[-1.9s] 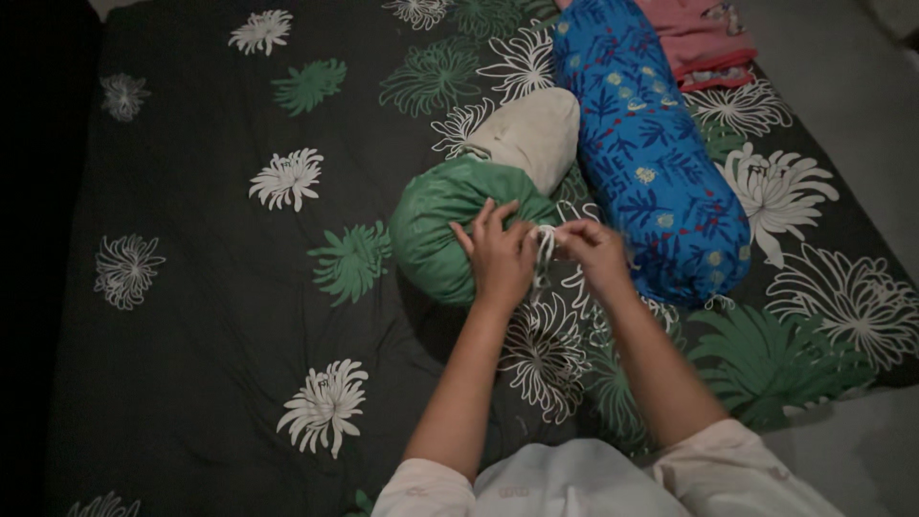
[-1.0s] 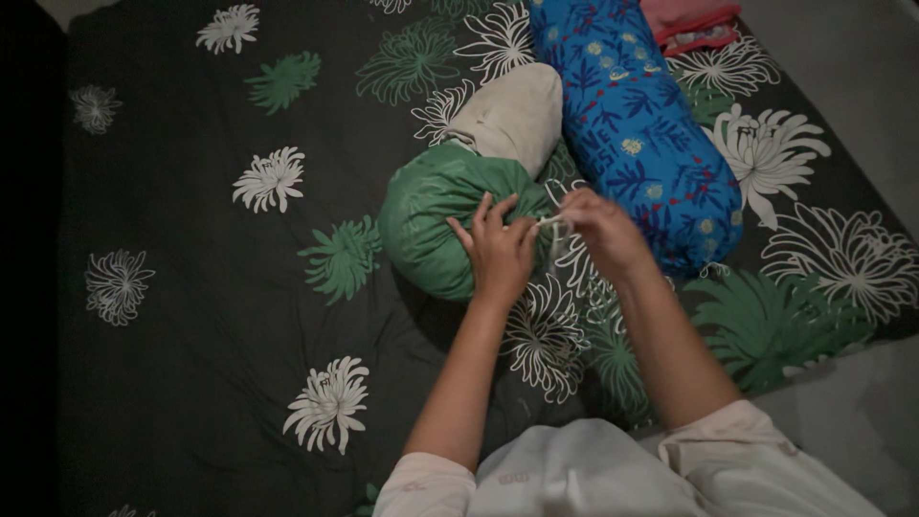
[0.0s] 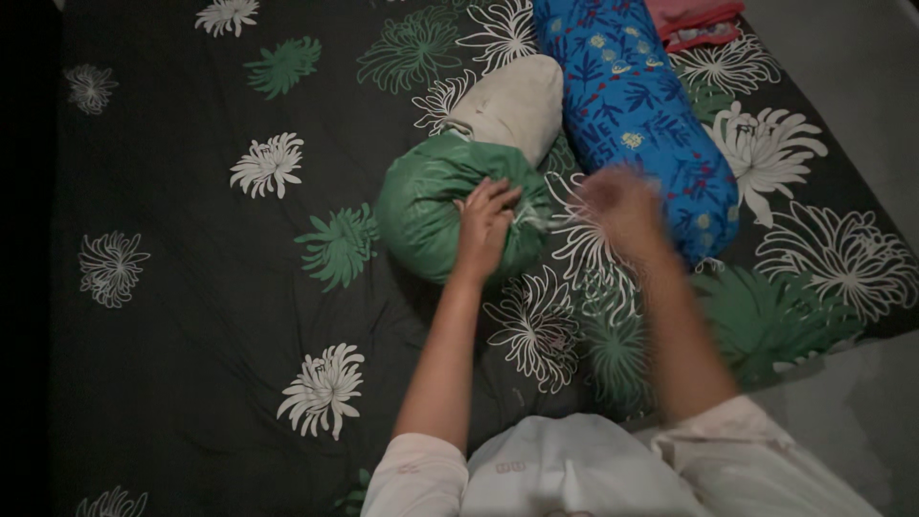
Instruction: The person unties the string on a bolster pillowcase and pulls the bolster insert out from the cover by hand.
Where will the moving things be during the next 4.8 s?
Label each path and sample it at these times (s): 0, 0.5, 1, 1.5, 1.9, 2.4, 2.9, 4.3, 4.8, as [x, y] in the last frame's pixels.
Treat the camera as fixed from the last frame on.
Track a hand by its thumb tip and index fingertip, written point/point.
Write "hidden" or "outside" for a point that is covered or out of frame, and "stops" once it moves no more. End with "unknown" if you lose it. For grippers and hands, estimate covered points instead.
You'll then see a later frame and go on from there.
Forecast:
green bolster pillowcase: [452, 207] [452, 206] [461, 220] [473, 197] [464, 206] [434, 256] [410, 269] [461, 250] [473, 262]
cream bolster insert: [510, 112] [514, 116] [509, 122] [518, 112] [521, 122] [532, 115] [520, 115] [542, 95] [561, 127]
left hand: [509, 213]/[518, 192] [492, 216]/[495, 188] [432, 185]/[430, 167] [401, 221]/[402, 204] [368, 241]/[371, 228] [371, 256]/[374, 255] [439, 210]/[414, 209] [430, 210]/[413, 215] [434, 211]/[435, 222]
right hand: [581, 205]/[586, 192] [503, 256]/[509, 224] [529, 306]/[548, 302] [591, 154]/[581, 142] [556, 176]/[548, 166] [457, 276]/[455, 259] [497, 189]/[501, 187] [534, 140]/[554, 138] [542, 177]/[548, 195]

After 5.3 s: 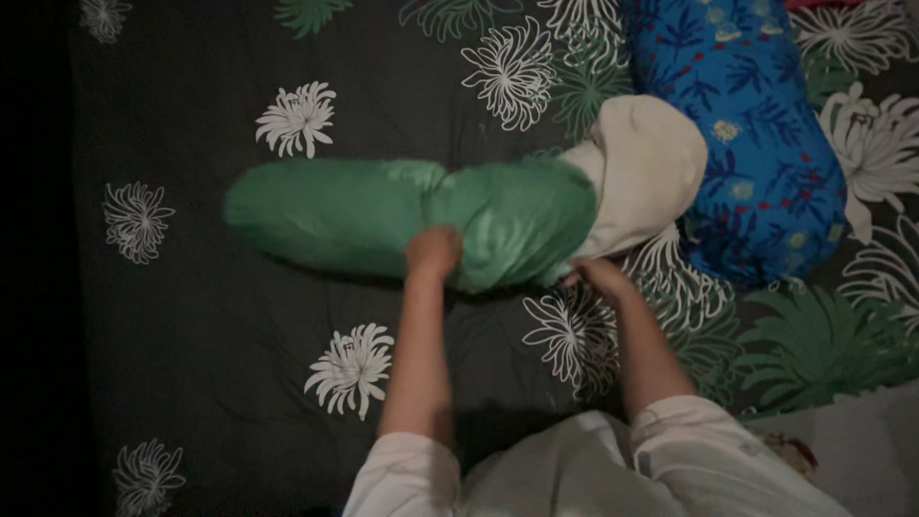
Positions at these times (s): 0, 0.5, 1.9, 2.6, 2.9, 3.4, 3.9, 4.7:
green bolster pillowcase: [416, 220] [417, 250] [414, 224] [385, 240] [392, 247] [400, 256] [407, 283] [413, 265]
cream bolster insert: [636, 178] [640, 193] [641, 184] [618, 205] [628, 216] [620, 227] [620, 241] [651, 191]
left hand: [459, 236]/[452, 240] [514, 263]/[504, 267] [434, 243]/[431, 244] [458, 236]/[443, 227] [474, 243]/[458, 243] [424, 250]/[417, 258] [469, 255]/[463, 256] [379, 273]/[378, 273]
right hand: [578, 257]/[573, 267] [590, 225]/[607, 245] [638, 182]/[645, 180] [543, 199]/[566, 185] [553, 227]/[573, 222] [623, 219]/[641, 219] [595, 238]/[628, 234] [684, 215]/[702, 217]

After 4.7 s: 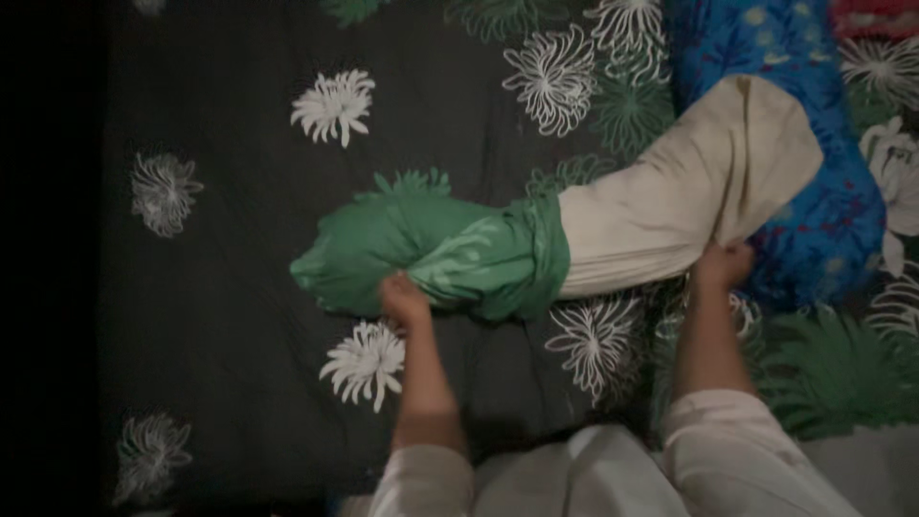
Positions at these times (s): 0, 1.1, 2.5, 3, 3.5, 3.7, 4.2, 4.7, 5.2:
green bolster pillowcase: [434, 256] [440, 256] [443, 242] [442, 250] [446, 258] [445, 256] [442, 246] [456, 242] [449, 275]
cream bolster insert: [686, 194] [694, 192] [714, 208] [726, 228] [724, 232] [724, 230] [717, 224] [724, 218] [715, 245]
left hand: [399, 261]/[399, 262] [411, 246]/[406, 245] [429, 277]/[411, 272] [520, 252]/[491, 228] [488, 246]/[483, 258] [466, 236]/[467, 238] [484, 230]/[481, 242] [387, 223]/[394, 224] [444, 235]/[439, 224]
right hand: [720, 221]/[739, 224] [630, 242]/[643, 240] [616, 270]/[636, 266] [577, 247]/[590, 234] [573, 253]/[582, 254] [568, 241]/[573, 263] [581, 222]/[577, 221] [649, 190]/[648, 191] [592, 223]/[604, 212]

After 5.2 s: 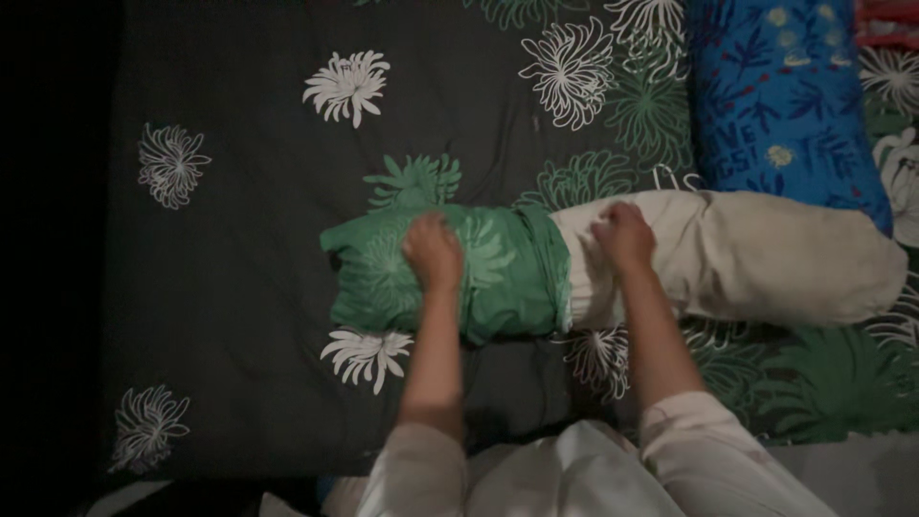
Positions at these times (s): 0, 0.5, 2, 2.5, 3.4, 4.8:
green bolster pillowcase: [448, 273] [453, 287] [465, 263] [465, 234] [474, 243] [566, 215]
cream bolster insert: [718, 258] [723, 275] [699, 295] [716, 288] [703, 129] [603, 87]
left hand: [445, 231]/[440, 220] [507, 258]/[476, 249] [473, 226]/[468, 230] [404, 210]/[407, 224] [408, 237]/[414, 251] [519, 274]/[478, 248]
right hand: [596, 228]/[608, 217] [573, 254]/[586, 258] [591, 229]/[603, 236] [685, 206]/[688, 209] [578, 120]/[586, 112] [589, 268]/[577, 270]

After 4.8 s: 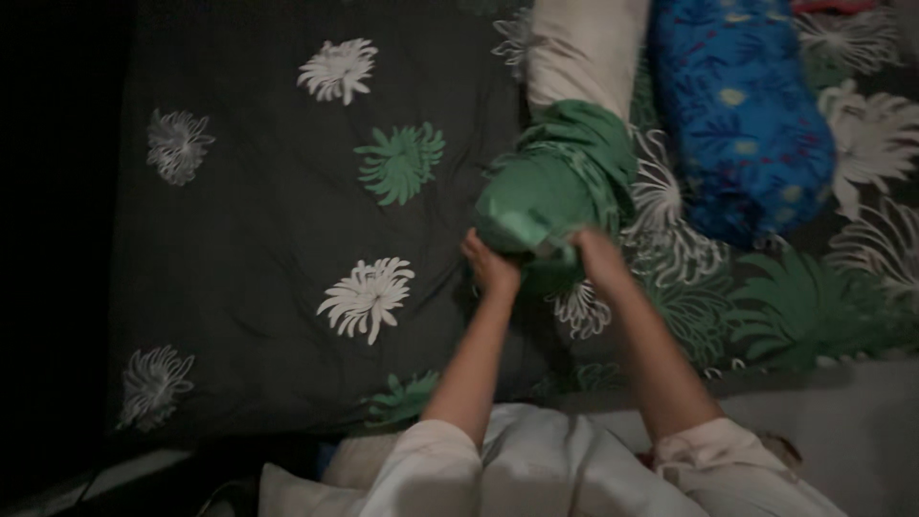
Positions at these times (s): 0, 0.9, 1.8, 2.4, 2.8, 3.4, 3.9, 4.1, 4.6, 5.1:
green bolster pillowcase: [557, 187] [594, 272] [562, 303] [568, 312] [568, 300] [514, 244] [491, 246] [497, 251] [457, 226] [431, 260]
cream bolster insert: [586, 55] [627, 102] [628, 128] [616, 113] [612, 111] [608, 89] [601, 91] [597, 86] [582, 109] [598, 178]
left hand: [515, 248]/[473, 225] [516, 274]/[522, 282] [514, 283]/[503, 283] [561, 262]/[548, 221] [583, 240]/[575, 228] [532, 196]/[524, 184] [543, 229]/[551, 222] [500, 219]/[509, 206] [414, 182]/[425, 164] [481, 178]/[478, 171]
right hand: [583, 237]/[571, 241] [599, 286]/[627, 273] [549, 335]/[552, 334] [606, 200]/[624, 209] [578, 207]/[591, 202] [589, 127]/[579, 135] [588, 166]/[581, 178] [573, 149]/[576, 145] [642, 124]/[626, 112] [563, 161]/[566, 143]

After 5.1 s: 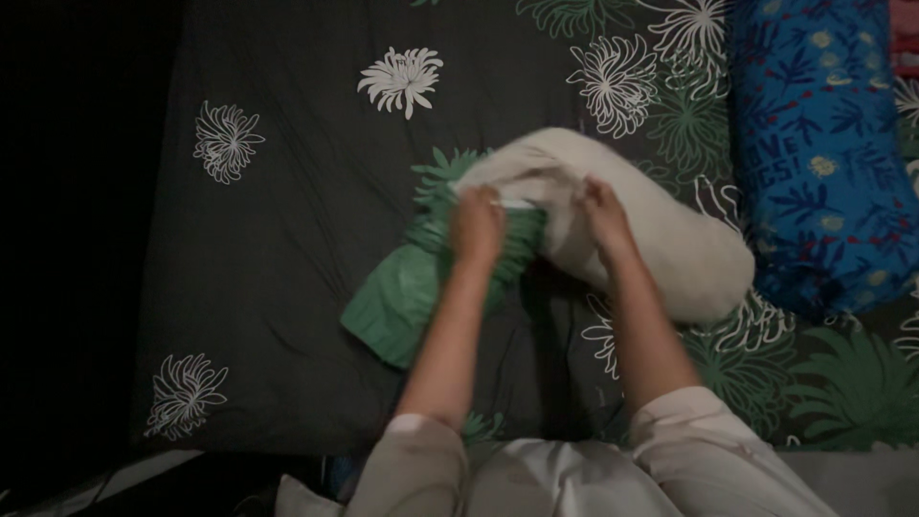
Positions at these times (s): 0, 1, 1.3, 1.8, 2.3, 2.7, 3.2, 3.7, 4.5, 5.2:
green bolster pillowcase: [434, 280] [415, 258] [421, 230] [411, 234] [456, 248] [447, 236] [451, 210] [469, 225] [504, 253] [483, 243]
cream bolster insert: [617, 218] [630, 182] [650, 167] [667, 195] [684, 320] [682, 334] [684, 323] [683, 323] [714, 335] [725, 321]
left hand: [495, 203]/[493, 196] [456, 251]/[449, 256] [400, 232]/[397, 244] [371, 205]/[369, 222] [503, 263]/[487, 272] [479, 250]/[476, 249] [456, 225]/[447, 235] [444, 233]/[434, 233] [413, 239]/[406, 244] [493, 253]/[467, 254]
right hand: [583, 197]/[589, 179] [621, 167]/[606, 182] [709, 158]/[696, 170] [862, 208]/[831, 231] [573, 254]/[570, 242] [546, 266]/[559, 249] [619, 250]/[626, 247] [532, 282]/[539, 245] [599, 242]/[606, 231] [591, 243]/[601, 227]

